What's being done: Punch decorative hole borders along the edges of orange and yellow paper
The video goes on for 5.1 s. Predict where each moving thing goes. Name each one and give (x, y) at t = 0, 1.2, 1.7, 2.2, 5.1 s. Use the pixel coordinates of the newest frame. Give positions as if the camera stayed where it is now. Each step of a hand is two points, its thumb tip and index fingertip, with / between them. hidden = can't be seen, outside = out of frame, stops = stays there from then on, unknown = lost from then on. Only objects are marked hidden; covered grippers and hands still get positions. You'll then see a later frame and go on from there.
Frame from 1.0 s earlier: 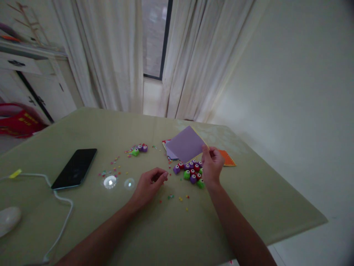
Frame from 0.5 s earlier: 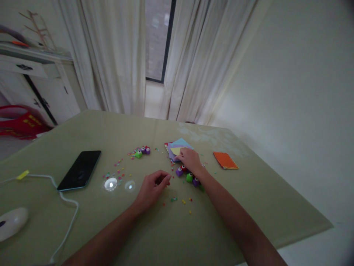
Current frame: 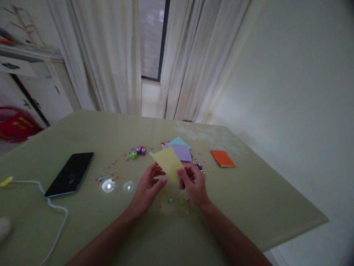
yellow paper sheet: (168, 163) (161, 170) (165, 176) (168, 175) (156, 197)
left hand: (167, 175)/(164, 163) (160, 171)/(154, 178) (160, 173)/(153, 182) (156, 170)/(154, 177) (154, 172)/(155, 174)
right hand: (180, 166)/(181, 171) (176, 176)/(179, 181) (176, 177)/(176, 187) (179, 171)/(174, 183) (171, 186)/(165, 199)

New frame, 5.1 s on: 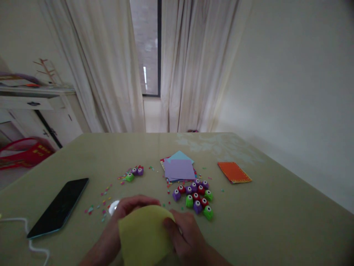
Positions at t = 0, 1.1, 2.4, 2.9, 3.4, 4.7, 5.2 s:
yellow paper sheet: (146, 236) (150, 231) (151, 236) (151, 236) (149, 230) (144, 196) (144, 196)
green craft punch: (129, 177) (151, 198) (160, 215) (160, 217) (165, 208) (169, 197) (168, 199)
left hand: (145, 201)/(149, 201) (152, 201)/(152, 196) (167, 224)/(161, 217) (167, 226)/(161, 218) (150, 198)/(146, 195) (140, 185)/(130, 188) (139, 184)/(130, 188)
right hand: (164, 219)/(159, 236) (159, 217)/(161, 201) (158, 223)/(159, 218) (157, 225)/(162, 222) (160, 217)/(164, 211) (169, 201)/(165, 192) (167, 201)/(165, 194)

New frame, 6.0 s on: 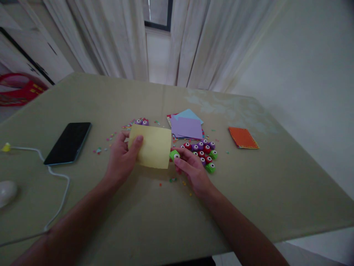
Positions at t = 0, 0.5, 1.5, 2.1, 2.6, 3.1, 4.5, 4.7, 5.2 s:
yellow paper sheet: (150, 146) (151, 146) (151, 147) (148, 145) (153, 148) (152, 149) (156, 153) stops
green craft punch: (175, 155) (174, 157) (174, 157) (171, 162) (168, 166) (167, 168) (169, 164) stops
left hand: (145, 135)/(135, 138) (145, 136)/(135, 138) (152, 141)/(142, 134) (149, 140)/(138, 133) (152, 142)/(142, 136) (152, 146)/(142, 135) (158, 168)/(162, 157) stops
right hand: (173, 159)/(171, 151) (172, 160)/(169, 152) (172, 160)/(170, 151) (169, 168)/(166, 157) (165, 172)/(163, 165) (165, 174)/(165, 165) (172, 170)/(171, 162) stops

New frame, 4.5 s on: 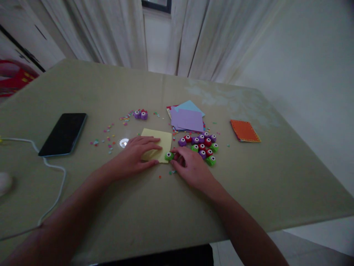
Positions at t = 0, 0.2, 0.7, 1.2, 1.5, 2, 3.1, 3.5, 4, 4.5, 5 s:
left hand: (158, 161)/(162, 150) (158, 161)/(163, 149) (159, 160)/(163, 149) (159, 160)/(163, 149) (159, 160)/(164, 149) (160, 160)/(164, 149) (160, 160)/(164, 148) (168, 163)/(169, 152) (168, 160)/(168, 158) stops
right hand: (172, 162)/(170, 154) (172, 162)/(170, 155) (171, 163)/(169, 156) (172, 163)/(169, 156) (171, 163)/(169, 157) (171, 164)/(169, 158) (169, 157)/(169, 156) (165, 158)/(172, 157) (164, 159)/(175, 155) (159, 159)/(176, 156) (160, 161)/(175, 157)

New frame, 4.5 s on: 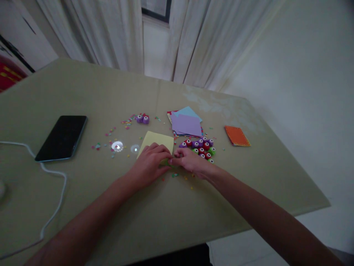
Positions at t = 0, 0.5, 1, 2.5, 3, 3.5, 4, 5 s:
yellow paper sheet: (156, 146) (156, 146) (157, 145) (148, 142) (156, 151) (151, 151) (154, 153) (154, 152)
green craft punch: (170, 162) hidden hidden hidden hidden (184, 149) stops
purple craft punch: (146, 120) (146, 120) (146, 120) (146, 120) (162, 136) (177, 161) (176, 158) (175, 161)
left hand: (170, 166)/(171, 162) (170, 166)/(171, 162) (167, 164)/(171, 160) (160, 158)/(161, 157) (159, 165)/(166, 157) (157, 165)/(163, 155) (168, 170)/(168, 160) (169, 166)/(168, 155)
right hand: (163, 163)/(178, 159) (163, 164)/(177, 160) (166, 164)/(172, 157) (155, 132)/(152, 128) (164, 136)/(162, 133) (176, 164)/(177, 159) stops

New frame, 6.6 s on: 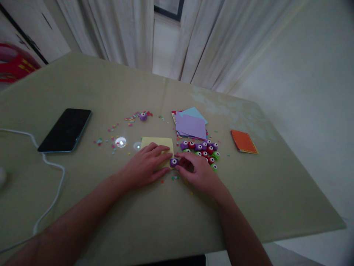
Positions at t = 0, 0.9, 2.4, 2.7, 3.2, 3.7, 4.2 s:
yellow paper sheet: (158, 151) (157, 151) (158, 151) (157, 152) (157, 151) (158, 151) (167, 184)
purple craft punch: (174, 163) (174, 163) (187, 170) (193, 168) (196, 168) stops
left hand: (168, 168)/(173, 157) (169, 168)/(171, 160) (168, 167)/(172, 158) (169, 167)/(173, 155) (167, 166)/(171, 156) (167, 166)/(172, 154) (177, 193)/(179, 178)
right hand: (176, 166)/(173, 158) (173, 162)/(181, 162) (196, 172)/(192, 163) (191, 165)/(190, 165) (186, 142)/(185, 139) (192, 141)/(193, 137) (206, 154)/(206, 146)

